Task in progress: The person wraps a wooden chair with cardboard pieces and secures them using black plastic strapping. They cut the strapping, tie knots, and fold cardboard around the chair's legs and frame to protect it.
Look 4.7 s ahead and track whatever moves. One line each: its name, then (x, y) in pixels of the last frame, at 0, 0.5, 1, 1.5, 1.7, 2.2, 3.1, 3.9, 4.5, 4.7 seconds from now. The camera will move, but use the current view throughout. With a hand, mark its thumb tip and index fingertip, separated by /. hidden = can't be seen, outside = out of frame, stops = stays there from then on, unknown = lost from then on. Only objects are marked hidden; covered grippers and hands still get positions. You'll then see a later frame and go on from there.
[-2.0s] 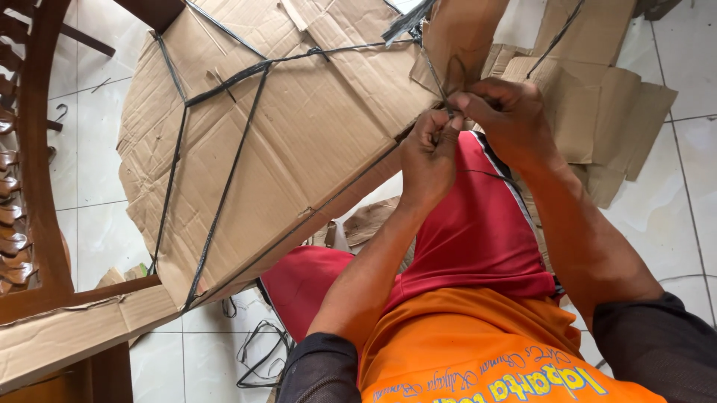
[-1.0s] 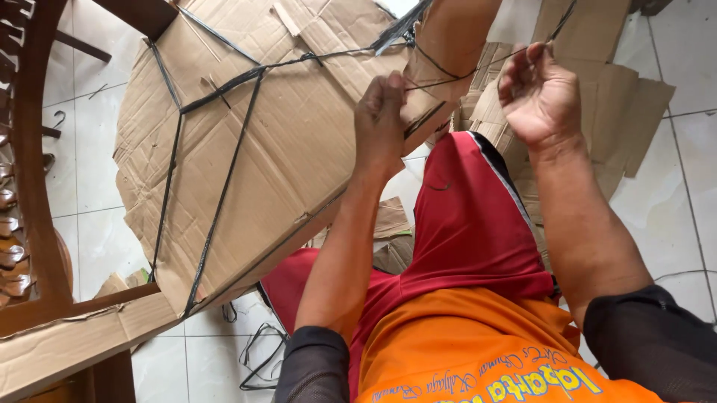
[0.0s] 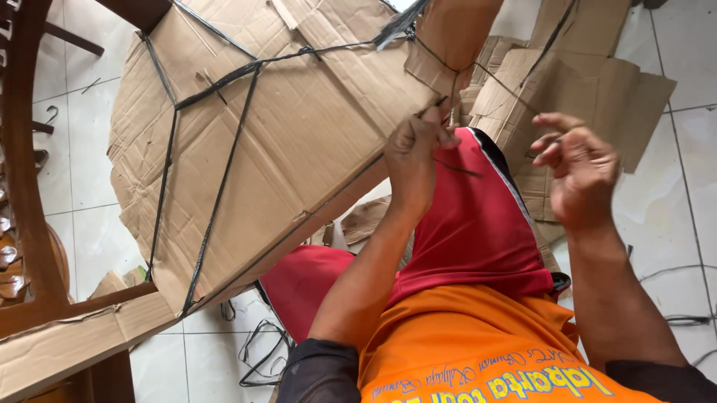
rectangular cardboard piece: (521, 98) (521, 98) (521, 98) (521, 98) (521, 98) (521, 98) (521, 98) (578, 85) (409, 167) (376, 184)
left hand: (432, 117)/(440, 143) (338, 158)/(334, 157) (345, 152)/(317, 136) (349, 118)/(302, 85) (353, 54)/(300, 18) (355, 71)/(323, 33) (366, 85)/(337, 54) (360, 81)/(332, 45) (356, 78)/(331, 50) (353, 79)/(336, 58)
right hand: (565, 131)/(544, 147) (555, 108)/(559, 88) (434, 76)/(460, 65) (434, 53)/(460, 52) (439, 52)/(465, 58) (439, 62)/(460, 64) (507, 161)/(507, 175) (578, 135)/(590, 130) (646, 141)/(649, 113) unknown

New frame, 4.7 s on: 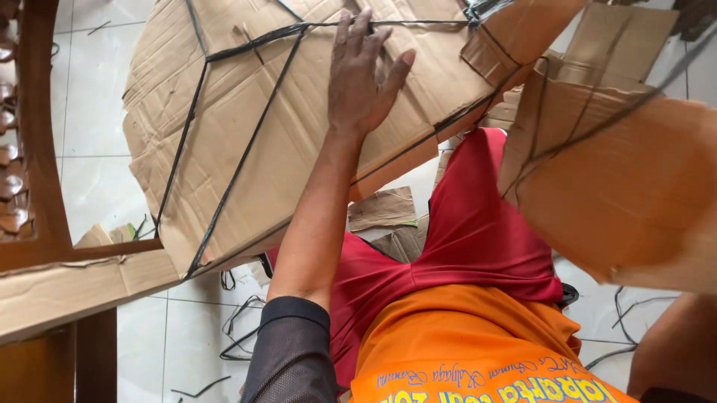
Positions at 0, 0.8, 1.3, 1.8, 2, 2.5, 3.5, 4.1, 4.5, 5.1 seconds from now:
rectangular cardboard piece: (580, 150) (381, 187) (304, 139) (273, 154) (264, 156) (248, 132) (198, 41) hidden hidden hidden
left hand: (411, 54)/(392, 30) (309, 167)/(305, 163) (217, 158)/(211, 152) (211, 164)/(189, 145) (208, 167)/(186, 146) (221, 175)/(211, 165) (235, 191)/(223, 190) (244, 393)/(251, 319) unknown

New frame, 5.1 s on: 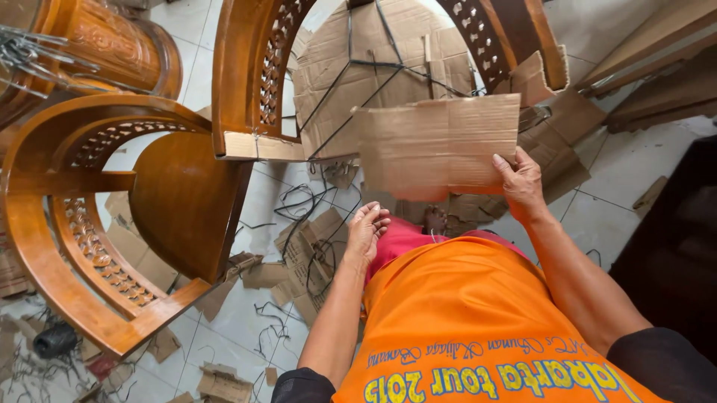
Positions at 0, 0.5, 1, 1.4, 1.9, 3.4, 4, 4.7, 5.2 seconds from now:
rectangular cardboard piece: (439, 148) (568, 65) (552, 39) (537, 25) (502, 9) (500, 13) (507, 6) (506, 2) (497, 11)
left hand: (379, 206)/(376, 206) (392, 206)/(391, 206) (380, 178)/(380, 177) (389, 145)/(389, 146) (458, 110)/(450, 109) (531, 45)/(512, 45) (525, 36)/(505, 45) (544, 31)/(507, 38) (575, 52)/(508, 46)
right hand: (494, 154)/(495, 143) (602, 104)/(603, 99) (579, 90)/(589, 82) (589, 69)/(592, 59) (547, 0)/outside (529, 22)/(543, 6) (520, 21)/outside outside (515, 3)/outside

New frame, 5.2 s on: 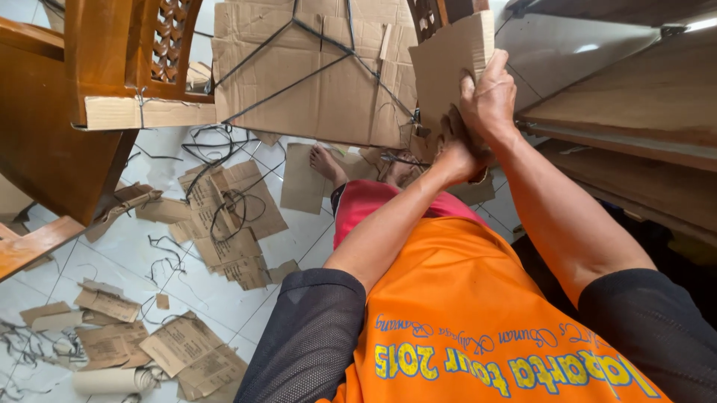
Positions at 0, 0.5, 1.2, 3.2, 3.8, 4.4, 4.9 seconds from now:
rectangular cardboard piece: (450, 69) (452, 65) (461, 71) hidden hidden (457, 84) (443, 75)
left hand: (499, 152)/(450, 106) (451, 96)/(439, 99) (435, 44)/(441, 75) (252, 233)/(254, 233) (240, 203)/(241, 202) (212, 131)/(217, 127) (204, 131)/(212, 127)

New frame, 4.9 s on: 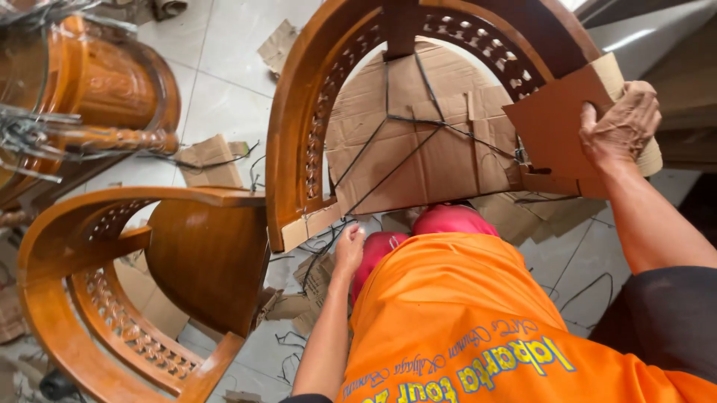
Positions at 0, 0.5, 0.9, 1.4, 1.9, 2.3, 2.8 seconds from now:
rectangular cardboard piece: (571, 121) (568, 120) (569, 119) (561, 117) (554, 109) (558, 106) (565, 108)
right hand: (589, 106)/(628, 87) (581, 112)/(630, 88) (579, 115)/(629, 87) (598, 98)/(622, 80) (579, 80)/(612, 77) (571, 84)/(613, 80) (561, 96)/(624, 53)

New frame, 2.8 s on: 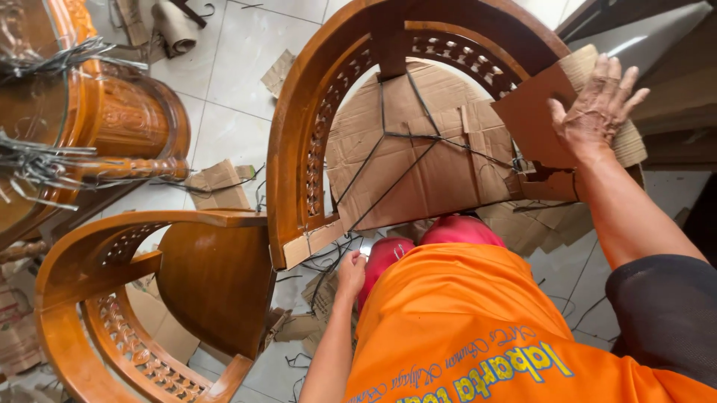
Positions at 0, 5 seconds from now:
rectangular cardboard piece: (555, 112) (485, 59)
bundle of black plastic straps: (62, 59) (408, 143)
left hand: (362, 255)/(361, 252) (408, 172)/(413, 175)
right hand: (549, 101)/(606, 57) (514, 42)/(525, 45)

